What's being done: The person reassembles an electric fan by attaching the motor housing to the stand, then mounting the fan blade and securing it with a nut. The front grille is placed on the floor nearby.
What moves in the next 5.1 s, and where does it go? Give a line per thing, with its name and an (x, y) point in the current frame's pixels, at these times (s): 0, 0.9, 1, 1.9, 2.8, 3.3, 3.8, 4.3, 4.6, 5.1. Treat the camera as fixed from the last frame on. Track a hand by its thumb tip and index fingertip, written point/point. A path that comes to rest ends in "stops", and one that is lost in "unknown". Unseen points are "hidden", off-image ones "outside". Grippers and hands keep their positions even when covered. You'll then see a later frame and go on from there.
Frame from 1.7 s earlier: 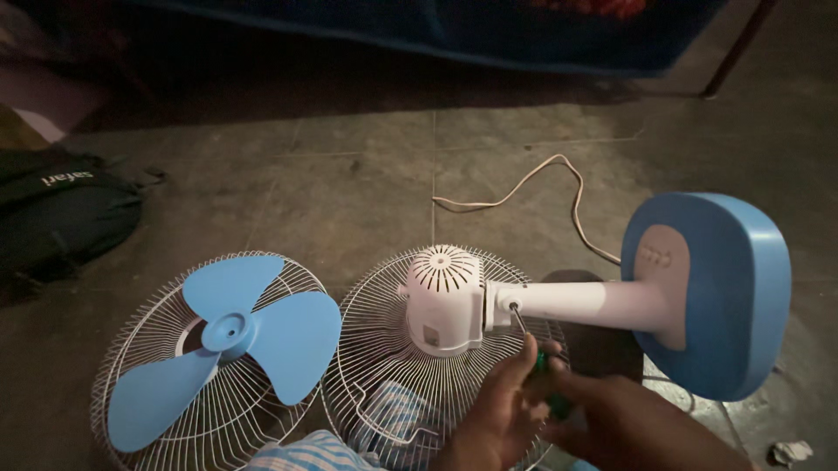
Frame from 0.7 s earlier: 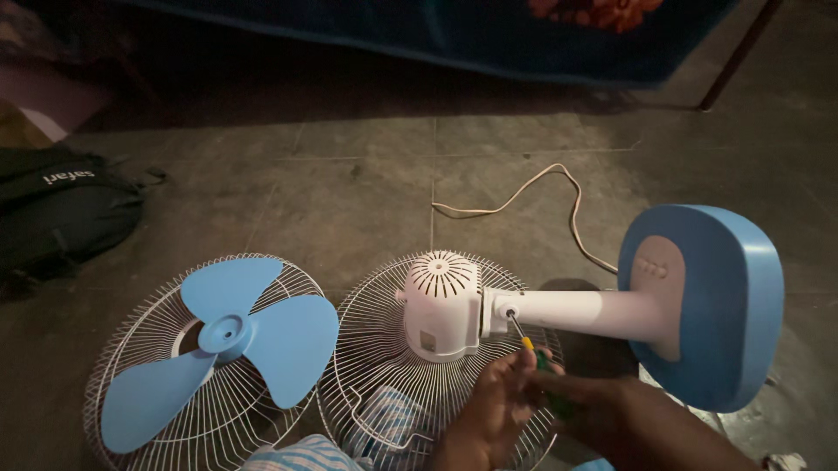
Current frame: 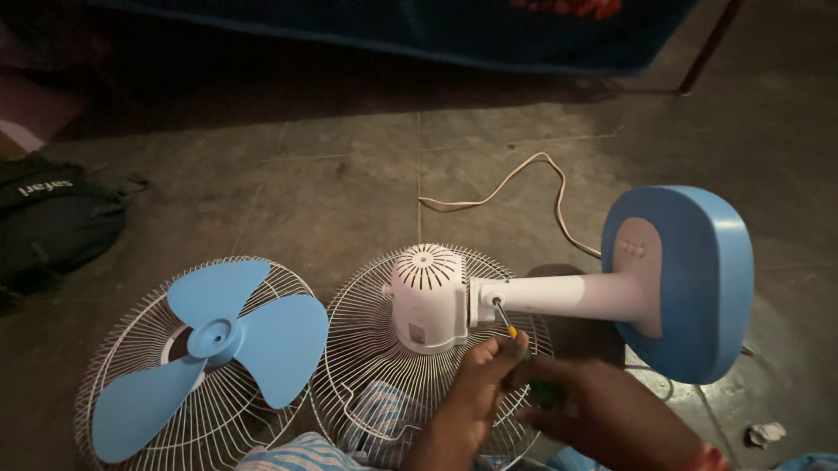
green-handled screwdriver: (526, 357) (509, 386) (509, 389) (484, 408) (495, 394) (612, 418) (641, 398) (709, 412) stops
left hand: (522, 333)/(523, 350) (504, 335)/(529, 349) (508, 336)/(528, 347) (511, 326)/(530, 345) (528, 342)/(537, 350) (543, 357)/(542, 346) (539, 357)/(535, 352) (538, 360)/(518, 345) (405, 284)/(416, 296) (420, 285)/(395, 268)
right hand: (527, 421)/(512, 390) (510, 379)/(520, 343) (521, 379)/(532, 346) (521, 363)/(540, 355) (541, 369)/(522, 384) (625, 412)/(611, 404) (653, 433)/(646, 408) (667, 406)/(691, 378) (694, 322)/(715, 320) (738, 281)/(688, 282)

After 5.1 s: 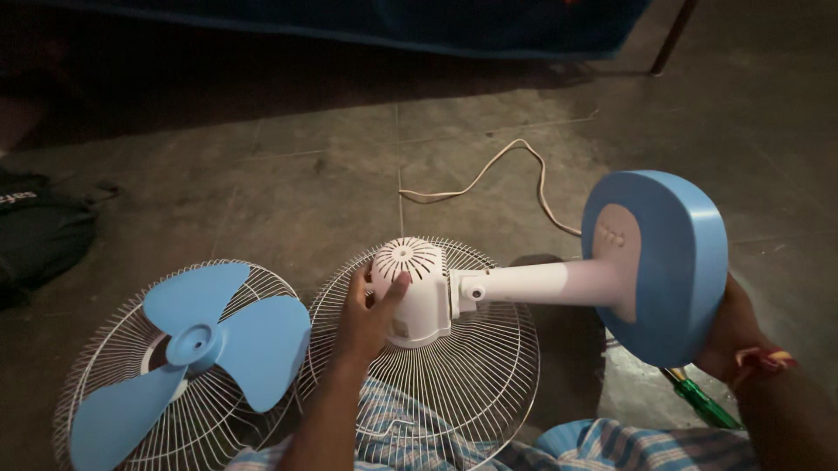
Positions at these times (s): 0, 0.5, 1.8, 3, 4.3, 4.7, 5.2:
white table fan body with blue base and rear grille: (496, 292) (495, 292) (490, 285) (512, 219) (507, 244) (500, 247) (497, 238)
left hand: (404, 279)/(379, 263) (411, 287)/(382, 262) (322, 408)/(375, 337) (333, 347)/(329, 309) (313, 181)/(305, 176) (321, 237)/(293, 214) (331, 280)/(308, 288)
right hand: (709, 257)/(664, 261) (702, 256)/(665, 261) (652, 379)/(655, 352) (671, 253)/(672, 242) (683, 214)/(693, 207) (639, 226)/(653, 198) (633, 230)/(651, 217)

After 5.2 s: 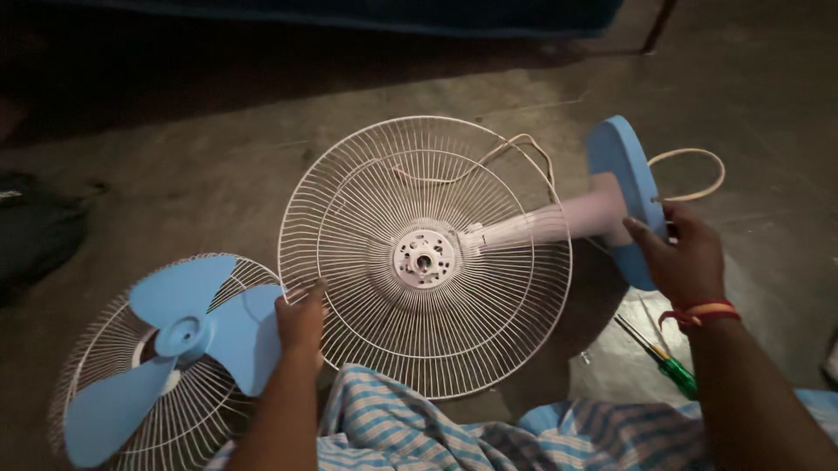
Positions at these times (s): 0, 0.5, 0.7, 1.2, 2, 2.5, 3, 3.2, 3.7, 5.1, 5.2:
white table fan body with blue base and rear grille: (495, 237) (513, 233) (515, 238) (513, 235) (511, 238) (509, 236) (515, 229) stops
blue three-blade fan propeller: (183, 336) (183, 336) (183, 336) (183, 336) (173, 329) (124, 229) (308, 166) (413, 183) (496, 279) (452, 270) (454, 268)
left hand: (328, 283)/(304, 292) (327, 280)/(328, 287) (332, 283)/(331, 287) (273, 284)/(264, 292) (235, 327)/(242, 332) (228, 276)/(227, 269) (354, 264)/(349, 253) (406, 281)/(409, 269) (443, 349)/(436, 345) (449, 280)/(431, 265) (448, 278)/(431, 265)
right hand: (633, 226)/(651, 213) (670, 226)/(678, 217) (672, 226)/(676, 222) (659, 221)/(675, 216) (644, 224)/(666, 224) (650, 225)/(669, 219) (648, 230)/(689, 219) (583, 242)/(612, 222) (503, 289)/(494, 295) (462, 281)/(457, 285) (463, 279)/(457, 283)

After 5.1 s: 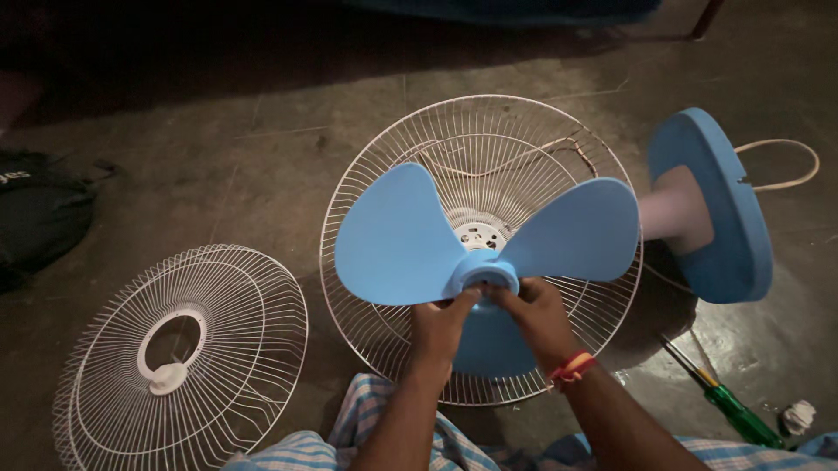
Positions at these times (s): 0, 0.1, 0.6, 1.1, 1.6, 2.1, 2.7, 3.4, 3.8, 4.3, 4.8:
white table fan body with blue base and rear grille: (550, 228) (550, 228) (550, 228) (550, 228) (550, 228) (550, 228) (550, 228) (558, 234) (580, 265) (588, 266) (574, 270)
blue three-blade fan propeller: (484, 280) (486, 277) (485, 275) (486, 276) (489, 272) (484, 268) (477, 263) (482, 266) (489, 293) stops
left hand: (479, 290)/(458, 271) (478, 288)/(458, 271) (478, 287)/(459, 270) (482, 287)/(462, 271) (484, 280)/(466, 267) (483, 272)/(468, 279) (476, 270)/(441, 281) (350, 270)/(326, 286) (359, 275)/(331, 302) (369, 252)/(347, 273) (350, 253)/(344, 288)
right hand: (493, 290)/(487, 293) (494, 288)/(486, 291) (496, 285)/(488, 289) (497, 284)/(491, 290) (501, 277)/(492, 286) (502, 261)/(537, 255) (489, 233)/(510, 213) (607, 288)/(611, 272) (618, 334)/(627, 320) (512, 292)/(534, 224) (514, 297)/(519, 294)

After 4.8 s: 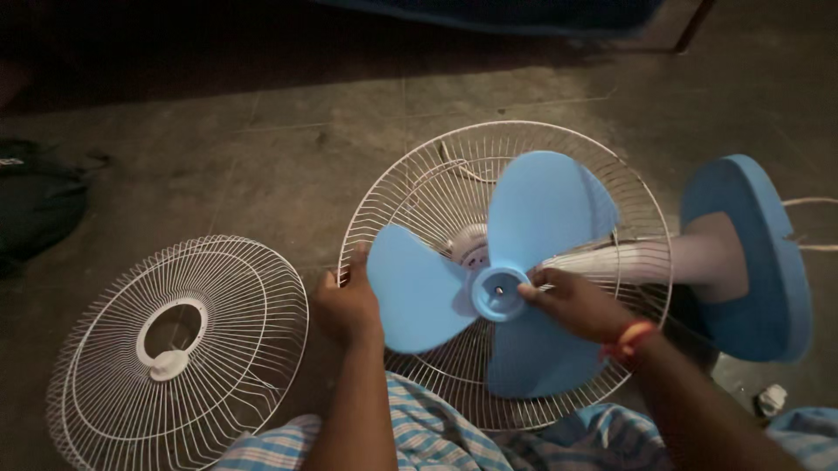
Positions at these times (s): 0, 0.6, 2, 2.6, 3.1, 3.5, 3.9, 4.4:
left hand: (363, 245)/(354, 280) (435, 270)/(347, 251) (498, 302)/(427, 265) (495, 311)/(434, 265) (491, 306)/(428, 249) (488, 293)/(427, 240) (468, 269)/(374, 206) (489, 289)/(391, 215)
right hand: (520, 290)/(522, 288) (501, 337)/(519, 350) (530, 295)/(592, 256) (529, 294)/(573, 262) (533, 293)/(564, 268) (537, 294)/(588, 236) (563, 272)/(677, 196) (549, 282)/(669, 203)

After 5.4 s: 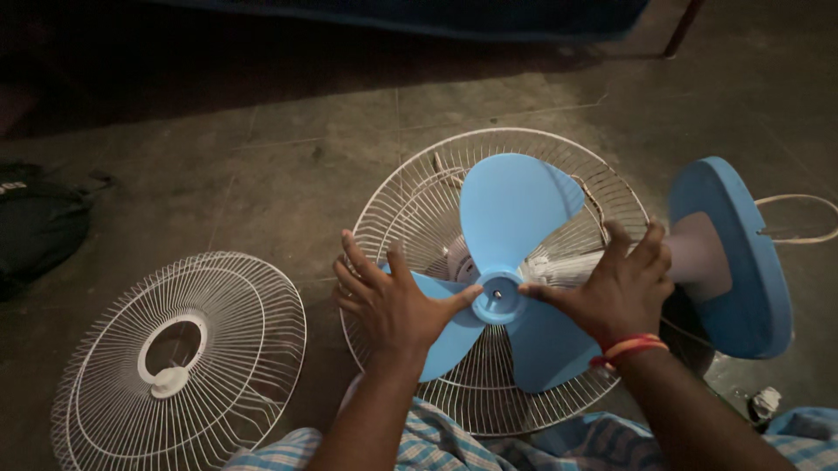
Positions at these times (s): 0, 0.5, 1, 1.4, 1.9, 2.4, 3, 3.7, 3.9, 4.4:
left hand: (475, 294)/(386, 242) (473, 289)/(385, 244) (476, 296)/(392, 252) (475, 295)/(391, 250) (475, 293)/(391, 255) (474, 292)/(392, 259) (480, 294)/(397, 254) (476, 292)/(398, 257) (475, 291)/(398, 249) (401, 272)/(371, 250)
right hand: (525, 293)/(617, 221) (521, 306)/(611, 209) (522, 299)/(607, 219) (521, 298)/(613, 213) (525, 301)/(609, 213) (523, 298)/(602, 223) (527, 298)/(592, 247) (524, 296)/(587, 249) (533, 299)/(588, 246) (609, 251)/(626, 240)

